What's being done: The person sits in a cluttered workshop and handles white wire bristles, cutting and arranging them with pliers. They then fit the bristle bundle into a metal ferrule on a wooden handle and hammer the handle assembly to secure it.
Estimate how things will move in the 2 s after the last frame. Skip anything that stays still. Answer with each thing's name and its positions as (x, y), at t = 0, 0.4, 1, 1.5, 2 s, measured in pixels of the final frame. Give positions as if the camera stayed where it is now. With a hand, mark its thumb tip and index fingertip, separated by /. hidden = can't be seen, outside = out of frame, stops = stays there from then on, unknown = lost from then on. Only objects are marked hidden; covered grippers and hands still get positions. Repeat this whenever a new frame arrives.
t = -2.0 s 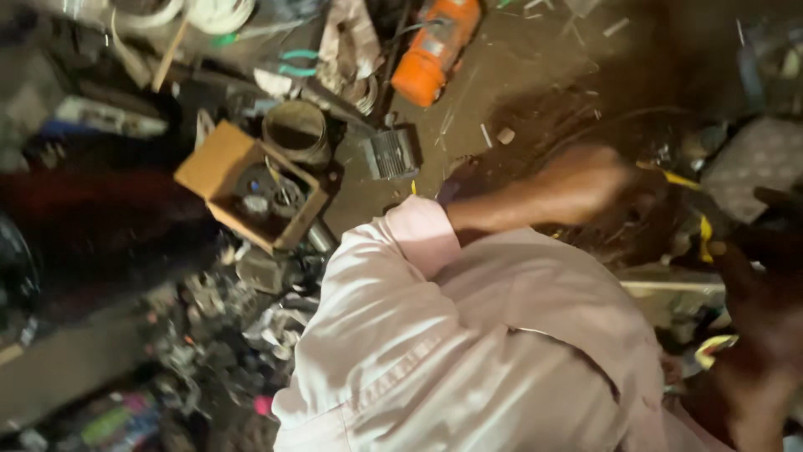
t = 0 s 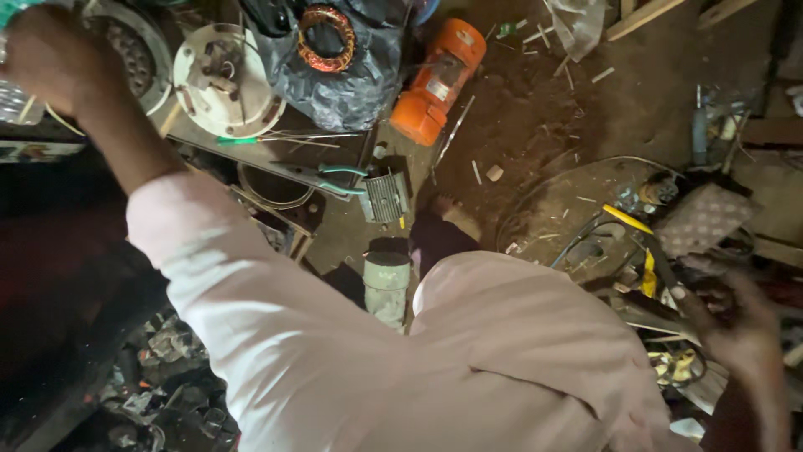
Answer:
right hand: (679, 296)/(693, 268) (645, 275)/(664, 241) outside outside outside

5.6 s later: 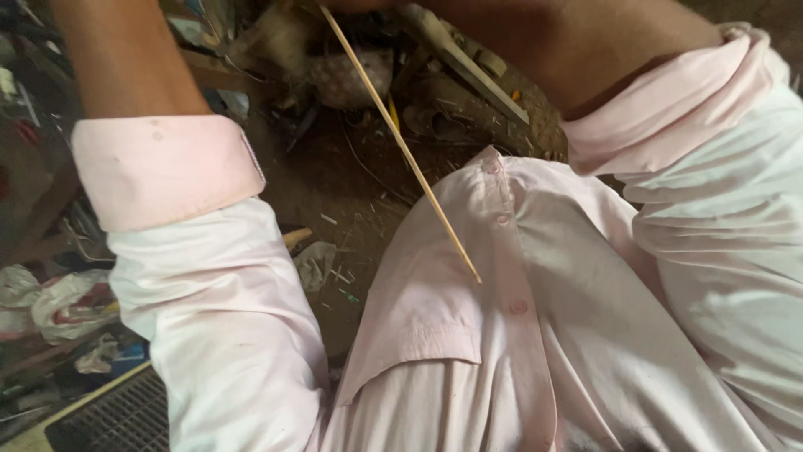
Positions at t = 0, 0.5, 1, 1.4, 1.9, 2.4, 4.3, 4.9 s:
thin wooden stick: hidden hidden (770, 22) (678, 29) (513, 56) (437, 135) (646, 50) outside

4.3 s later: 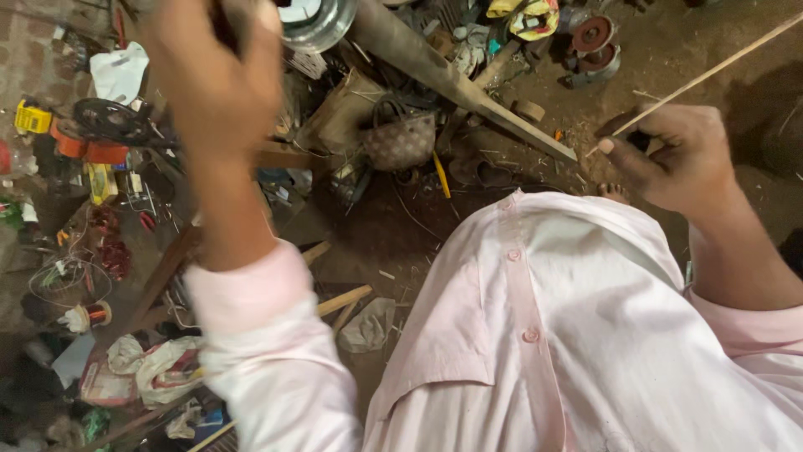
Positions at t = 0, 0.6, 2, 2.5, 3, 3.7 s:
thin wooden stick: (696, 79) outside outside (769, 22) outside outside
metal cylinder with green rim and white wires: (307, 18) (304, 5) outside outside outside outside
left hand: (289, 13)/outside outside (228, 123)/(167, 56) (168, 56)/(138, 4) unknown
right hand: (606, 141)/(612, 141) (637, 86)/(640, 76) outside (627, 67)/(632, 55) (703, 21)/(707, 12) outside

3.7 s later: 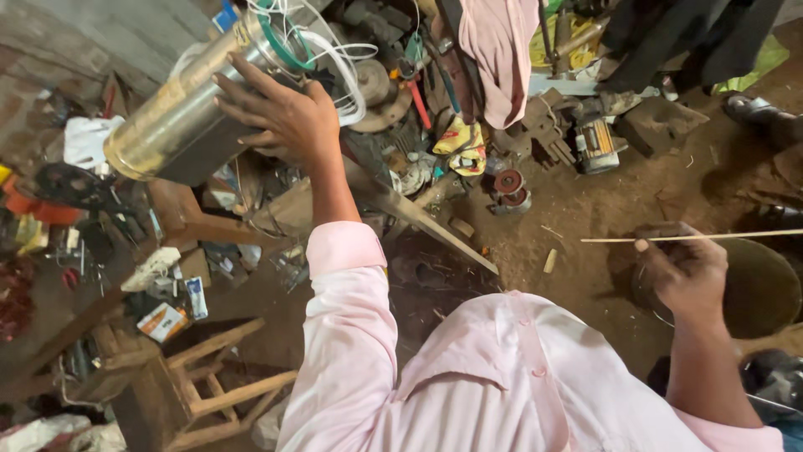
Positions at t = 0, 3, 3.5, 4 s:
thin wooden stick: (696, 236) (554, 219) (561, 232) (514, 211)
right hand: (640, 242)/(643, 240) (515, 250)/(516, 248) (532, 251)/(534, 248) (518, 218)/(517, 211)

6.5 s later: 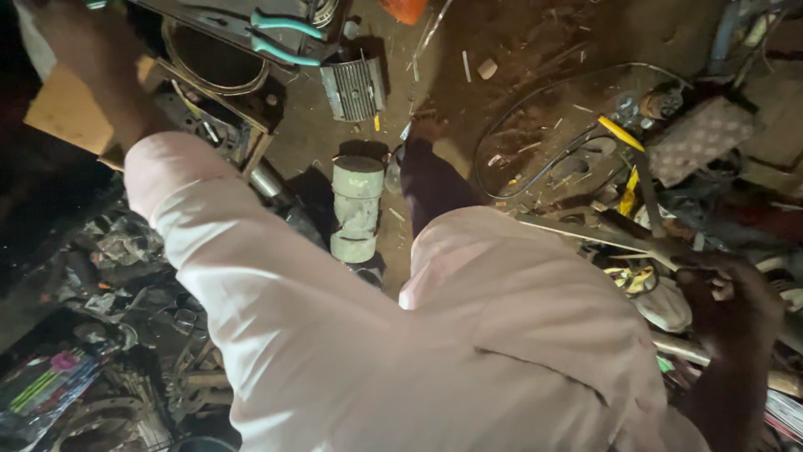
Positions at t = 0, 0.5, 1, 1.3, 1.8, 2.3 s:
thin wooden stick: (596, 239) (614, 276) hidden hidden hidden hidden
green-handled screwdriver: hidden hidden (725, 381) outside outside outside
right hand: (680, 275)/(694, 271) (647, 276)/(658, 263) (690, 402)/(727, 398) outside outside outside

